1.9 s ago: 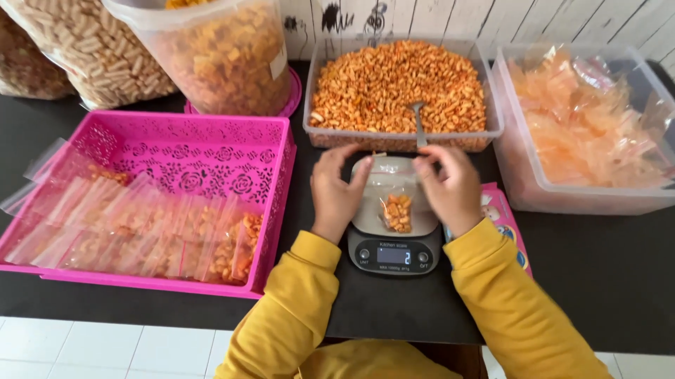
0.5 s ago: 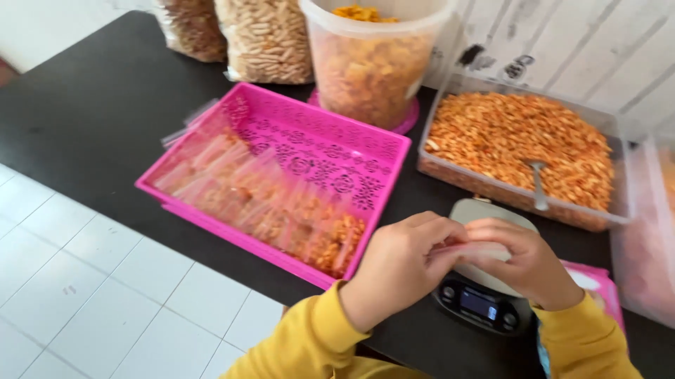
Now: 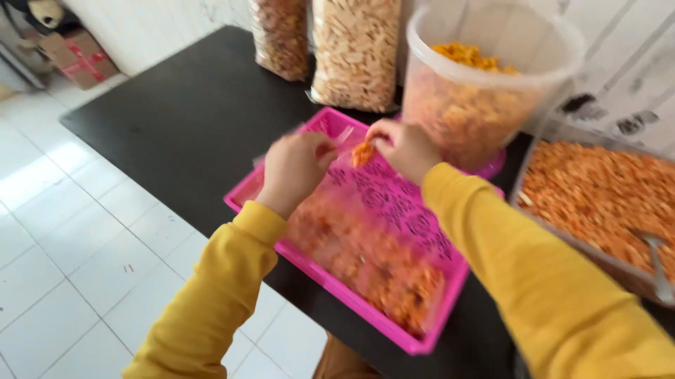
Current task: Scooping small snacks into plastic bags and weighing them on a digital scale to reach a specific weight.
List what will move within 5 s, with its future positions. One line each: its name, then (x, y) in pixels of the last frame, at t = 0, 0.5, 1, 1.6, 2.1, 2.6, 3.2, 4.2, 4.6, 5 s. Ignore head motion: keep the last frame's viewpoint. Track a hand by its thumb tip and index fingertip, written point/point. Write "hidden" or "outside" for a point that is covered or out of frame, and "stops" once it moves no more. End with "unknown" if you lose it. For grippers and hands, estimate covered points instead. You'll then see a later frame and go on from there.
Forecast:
small clear zip bag of snacks: (353, 149) (308, 159) (308, 162) hidden hidden hidden hidden hidden hidden hidden
small clear zip bag of snacks: hidden hidden hidden hidden hidden outside outside (624, 197) (599, 188) (599, 192)
metal spoon: (657, 263) (657, 263) (657, 263) (657, 263) (657, 263) (657, 263) (657, 263) (651, 262) outside outside
left hand: (335, 155)/(333, 148) (295, 154)/(295, 156) (305, 142)/(294, 139) (646, 236)/(624, 222) outside outside outside (659, 220)/(659, 172) (627, 206)/(615, 160) (619, 213)/(615, 164)
right hand: (379, 141)/(369, 137) (323, 171)/(323, 160) (336, 160)/(325, 158) outside/(669, 249) outside outside outside (666, 264)/(645, 249) outside outside

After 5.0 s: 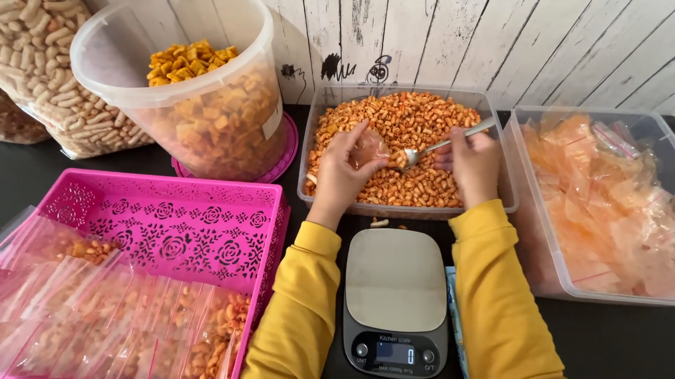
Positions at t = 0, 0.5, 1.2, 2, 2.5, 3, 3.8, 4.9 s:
metal spoon: (441, 144) (445, 134) (422, 141) (454, 122) (442, 151) (454, 143) (449, 142) (456, 129)
left hand: (389, 162)/(365, 120) (395, 172)/(377, 128) (391, 161)/(376, 117) (378, 155)/(363, 114) (390, 164)/(363, 120) stops
right hand: (458, 130)/(448, 138) (461, 117)/(450, 128) (424, 135)/(415, 139) (473, 117)/(461, 119) (454, 139)/(445, 144) (471, 133)/(463, 139) (463, 129)/(456, 136) (476, 114)/(468, 122)

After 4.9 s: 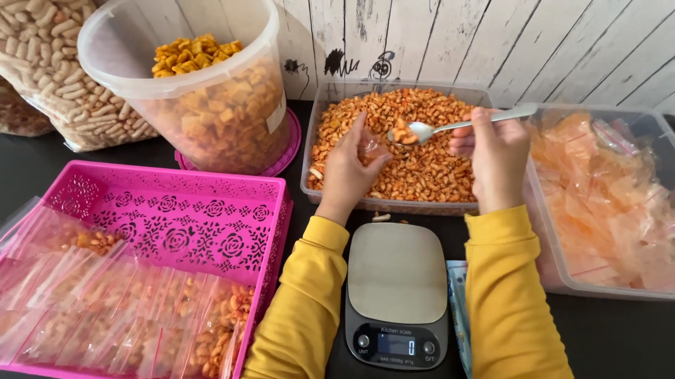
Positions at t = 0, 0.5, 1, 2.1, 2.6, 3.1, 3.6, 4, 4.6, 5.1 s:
small clear zip bag of snacks: (370, 148) (367, 149) (379, 191) (400, 276) (402, 274) (402, 274) (366, 295) (174, 285) (106, 234) (95, 233)
metal spoon: (458, 124) (452, 134) (423, 192) stops
left hand: (389, 157)/(362, 112) (388, 155)/(359, 111) (374, 180)/(412, 135) (372, 236)/(362, 227) (319, 215)/(333, 212) (373, 235)/(368, 240) (367, 318)/(350, 305) (162, 310)/(153, 299) (75, 242)/(77, 232) (57, 247)/(56, 234)
right hand: (479, 108)/(470, 117) (465, 122)/(460, 129) (412, 219)/(423, 174) (428, 252)/(431, 237) (482, 231)/(479, 219) (479, 229)/(477, 219) (395, 287)/(395, 286) (164, 285)/(164, 271) (121, 230)/(117, 223) (128, 237)/(124, 231)

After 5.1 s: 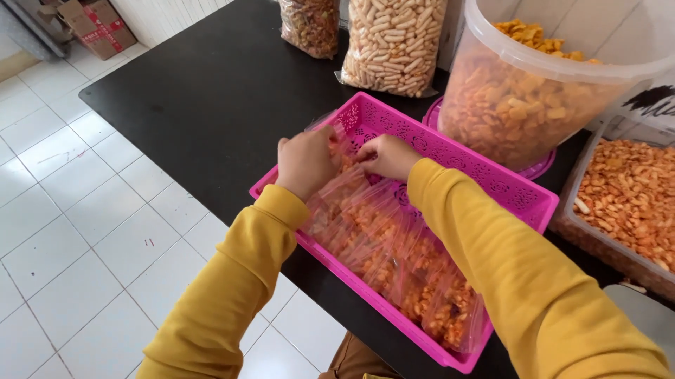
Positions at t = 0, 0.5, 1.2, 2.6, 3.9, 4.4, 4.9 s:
left hand: (337, 153)/(334, 142) (532, 156)/(519, 137) outside outside outside outside outside
right hand: (361, 169)/(357, 162) (518, 187)/(512, 174) outside outside outside outside outside

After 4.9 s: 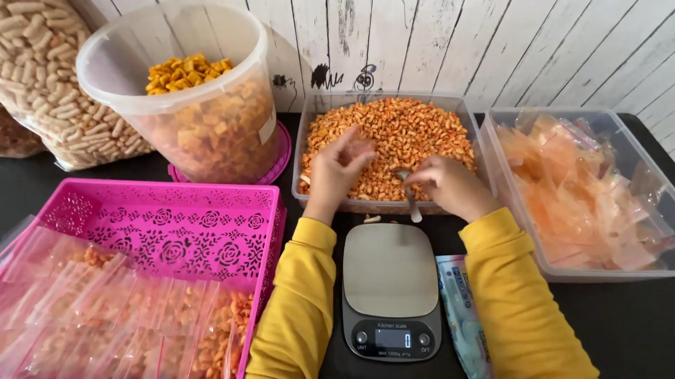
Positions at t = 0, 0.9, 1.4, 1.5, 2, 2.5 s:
metal spoon: (408, 194) (440, 139) (433, 129) (442, 130) (429, 147) (430, 130)
left hand: (376, 156)/(359, 125) (387, 172)/(370, 131) stops
right hand: (423, 184)/(407, 181) (451, 134)/(445, 135) (442, 123)/(438, 123) (453, 124)/(448, 123) (439, 140)/(435, 142) (437, 122)/(433, 123)

